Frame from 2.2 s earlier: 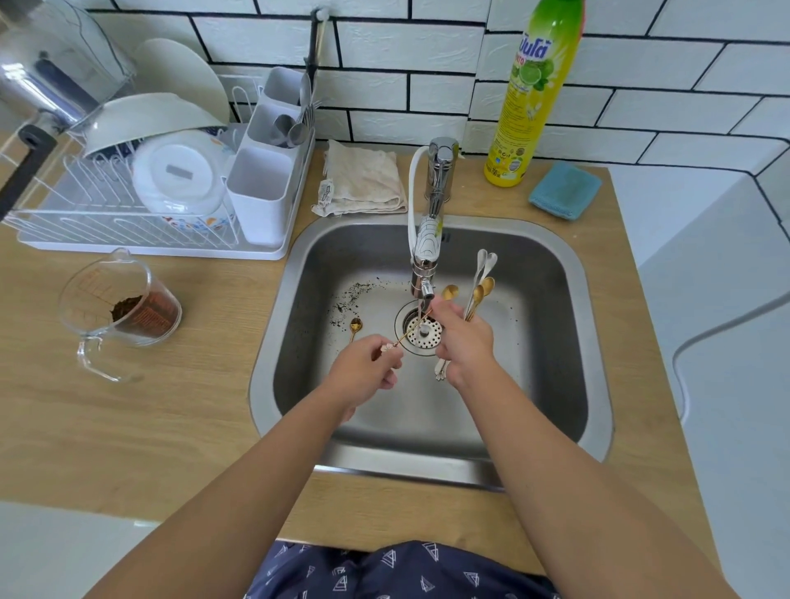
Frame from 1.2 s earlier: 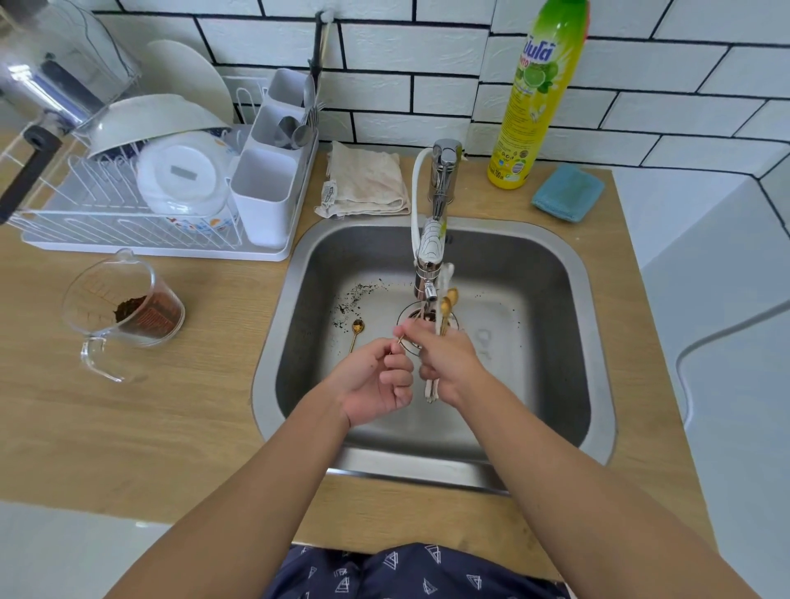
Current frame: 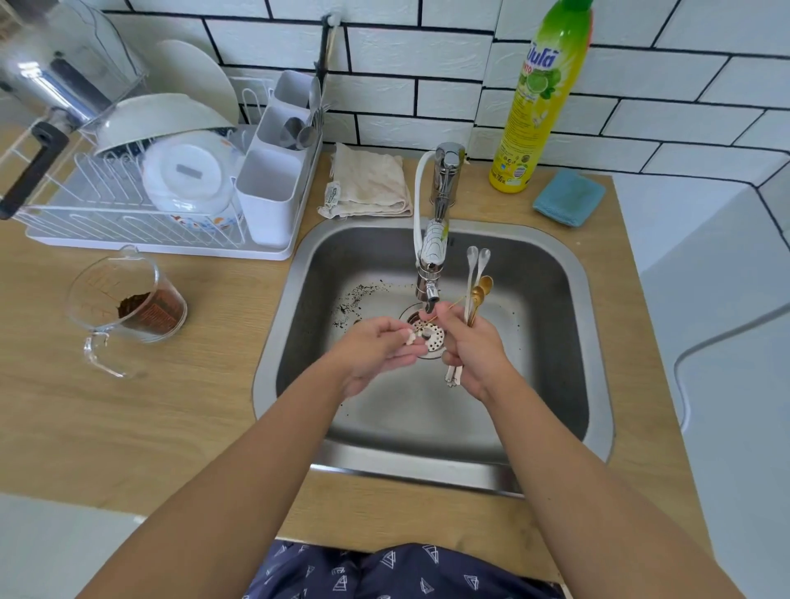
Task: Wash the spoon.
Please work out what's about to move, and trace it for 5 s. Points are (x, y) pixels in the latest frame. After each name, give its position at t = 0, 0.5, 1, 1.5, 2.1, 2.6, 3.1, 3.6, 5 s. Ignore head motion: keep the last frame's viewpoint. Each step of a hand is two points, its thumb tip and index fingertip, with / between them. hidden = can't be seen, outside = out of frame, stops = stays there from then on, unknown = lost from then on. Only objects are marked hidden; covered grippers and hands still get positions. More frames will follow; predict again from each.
bunch of gold and silver spoons: (468, 315) (483, 307) (503, 324) (476, 332) (447, 322) (441, 330) (446, 321) (441, 328) (454, 318)
gold spoon with flower end: (442, 317) (474, 314) hidden hidden hidden hidden hidden hidden hidden
gold spoon with flower end: (354, 347) (354, 347) (354, 339) (405, 362) (405, 363) (404, 366) (408, 365) (404, 359) (406, 342)
left hand: (408, 335)/(412, 335) (455, 346)/(440, 345) (346, 352)/(341, 344) (410, 363)/(410, 363) (412, 353)/(411, 353) (410, 355)/(419, 359) (415, 355)/(426, 360) (408, 360)/(422, 356) (407, 335)/(416, 346)
right hand: (438, 306)/(432, 316) (469, 298)/(448, 301) (488, 312)/(474, 317) (453, 319)/(449, 326) (422, 316)/(412, 325) (412, 323)/(411, 318) (428, 310)/(409, 317) (411, 320)/(409, 319) (424, 311)/(422, 325)

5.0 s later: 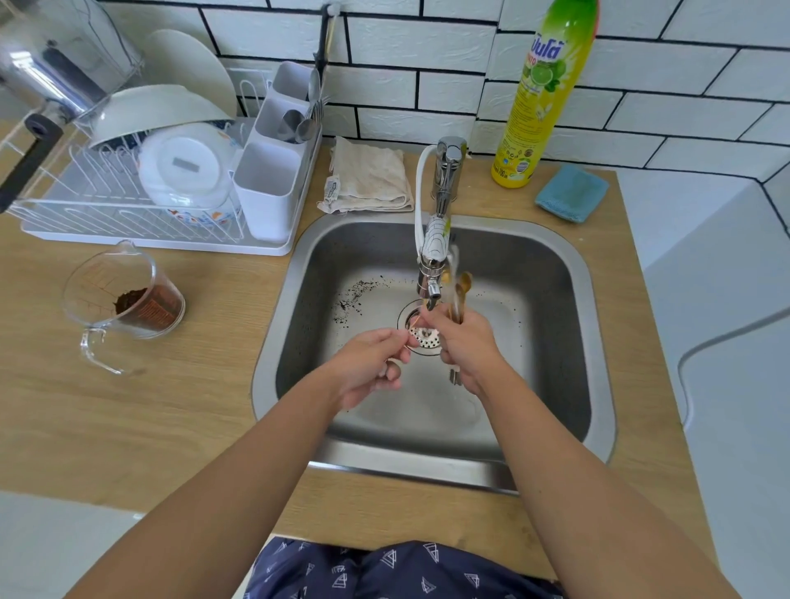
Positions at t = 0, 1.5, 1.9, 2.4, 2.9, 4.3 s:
bunch of gold and silver spoons: (456, 315) (515, 329) (511, 325) (457, 329) (462, 316) (444, 331)
gold spoon with flower end: (407, 340) (469, 317) (463, 313) (424, 322) (416, 317) (407, 346)
left hand: (408, 332)/(417, 343) (436, 310)/(439, 314) (428, 300)/(434, 312) (415, 322)/(420, 330) (387, 340)/(393, 340) (404, 367)/(402, 361)
right hand: (426, 307)/(423, 322) (483, 317)/(485, 317) (485, 311)/(476, 314) (421, 317)/(419, 323) (424, 306)/(421, 308) (405, 327)/(414, 323)

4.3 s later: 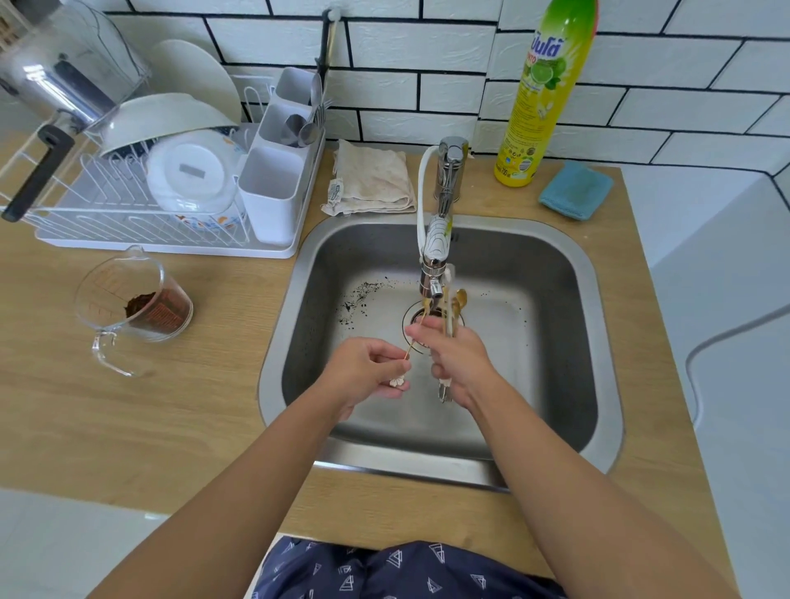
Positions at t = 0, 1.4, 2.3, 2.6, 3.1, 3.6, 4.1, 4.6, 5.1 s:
bunch of gold and silver spoons: (448, 331) (453, 320) (536, 316) (489, 320) (443, 327) (451, 321) (443, 328) (410, 343) (392, 335)
gold spoon with flower end: (411, 346) (402, 354) (483, 309) (449, 321) (427, 341) hidden hidden hidden hidden
left hand: (409, 367)/(406, 361) (394, 375)/(404, 379) (439, 315)/(449, 326) (428, 346)/(424, 348) (425, 361)/(418, 361) (447, 344)/(439, 355) (436, 357)/(444, 357) (421, 369)/(418, 376) (400, 355)/(406, 366)
right hand: (409, 327)/(418, 323) (431, 307)/(422, 314) (501, 294)/(517, 307) (456, 305)/(452, 312) (426, 314)/(417, 325) (438, 306)/(413, 306) (441, 307)/(421, 309) (440, 312)/(435, 310) (422, 311)/(415, 303)

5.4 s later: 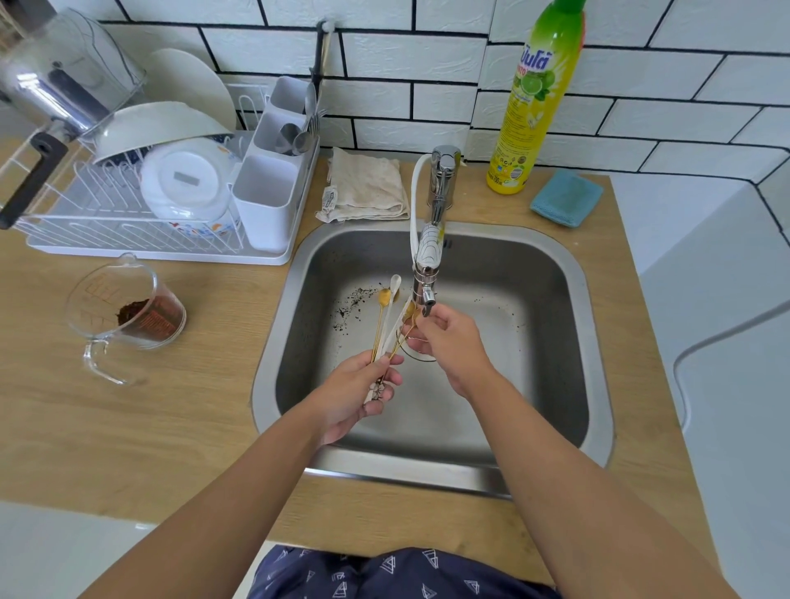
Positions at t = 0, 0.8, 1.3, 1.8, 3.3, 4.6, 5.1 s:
bunch of gold and silver spoons: (386, 341) (391, 344) (393, 352) (394, 356) (390, 324) (384, 345) (383, 346)
left hand: (390, 359)/(403, 364) (391, 364)/(404, 374) (391, 368)/(406, 378) (392, 369)/(406, 378) (372, 343)/(382, 317) (388, 354)/(386, 370) (389, 355)/(398, 366)
right hand: (419, 319)/(409, 313) (416, 307)/(409, 305) (404, 309)/(401, 309) (411, 310)/(403, 308) (440, 280)/(411, 300) (414, 315)/(408, 319) (419, 314)/(410, 312)

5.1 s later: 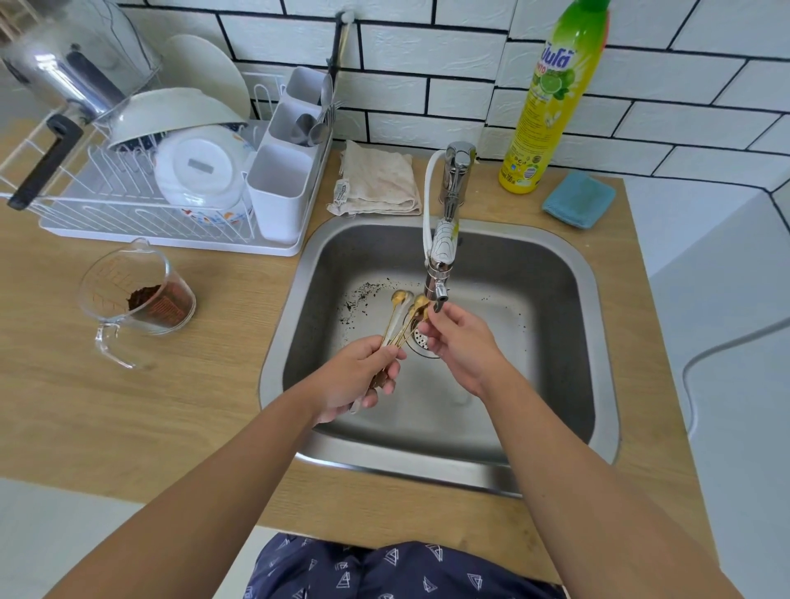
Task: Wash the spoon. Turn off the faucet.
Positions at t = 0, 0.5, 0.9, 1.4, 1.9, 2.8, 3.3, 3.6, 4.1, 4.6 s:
bunch of gold and silver spoons: (391, 341) (396, 341) (409, 340) (421, 318) (485, 310) (445, 315) (447, 320) (394, 346) (358, 339) (357, 298)
left hand: (397, 350)/(405, 361) (401, 350)/(407, 358) (410, 336)/(425, 354) (414, 323)/(421, 338) (441, 304)/(451, 311) (423, 323)/(433, 313) (450, 321)/(449, 347) (403, 350)/(394, 368) (362, 349)/(369, 361) (364, 306)/(359, 323)
right hand: (428, 310)/(419, 308) (431, 303)/(411, 305) (425, 302)/(407, 305) (431, 298)/(415, 298) (499, 296)/(489, 295) (451, 297)/(446, 304) (451, 299)/(445, 308) (419, 311)/(413, 315) (432, 301)/(430, 335) (507, 312)/(512, 318)

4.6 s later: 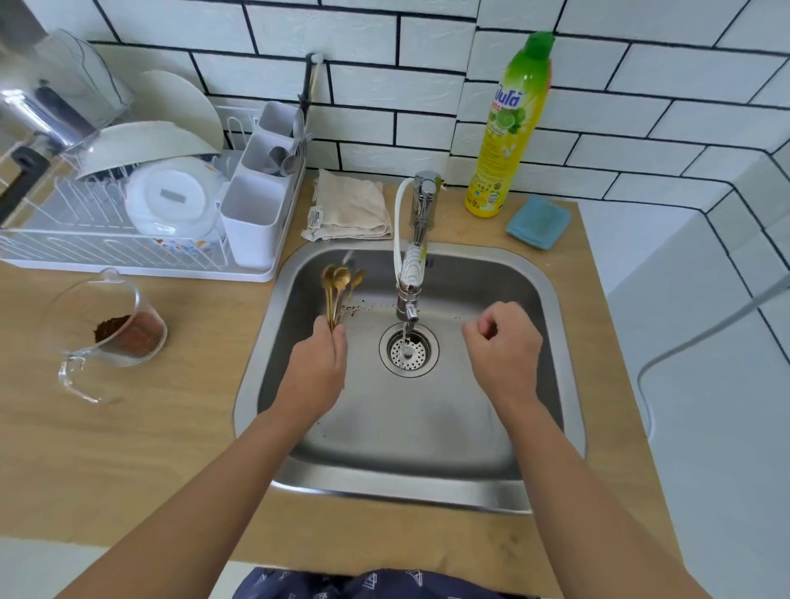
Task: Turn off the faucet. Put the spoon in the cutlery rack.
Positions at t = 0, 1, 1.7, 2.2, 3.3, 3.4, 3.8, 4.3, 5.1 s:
bunch of gold and silver spoons: (332, 321) (334, 383) (332, 346) (316, 321) (327, 323) (325, 368) (329, 368) (324, 373) (423, 372)
left hand: (339, 329)/(334, 346) (328, 386)/(327, 402) (336, 352)/(335, 370) (319, 322)/(317, 349) (334, 332)/(334, 348) (324, 392)/(325, 389) (324, 390)/(322, 384) (315, 411)/(310, 413) (385, 337)/(410, 394)
right hand: (476, 329)/(481, 336) (447, 399)/(446, 377) (402, 184)/(402, 212) (483, 329)/(500, 327) (476, 348)/(483, 356) (467, 385)/(464, 368) (462, 381)/(458, 363) (447, 382)/(467, 370) (437, 345)/(432, 352)

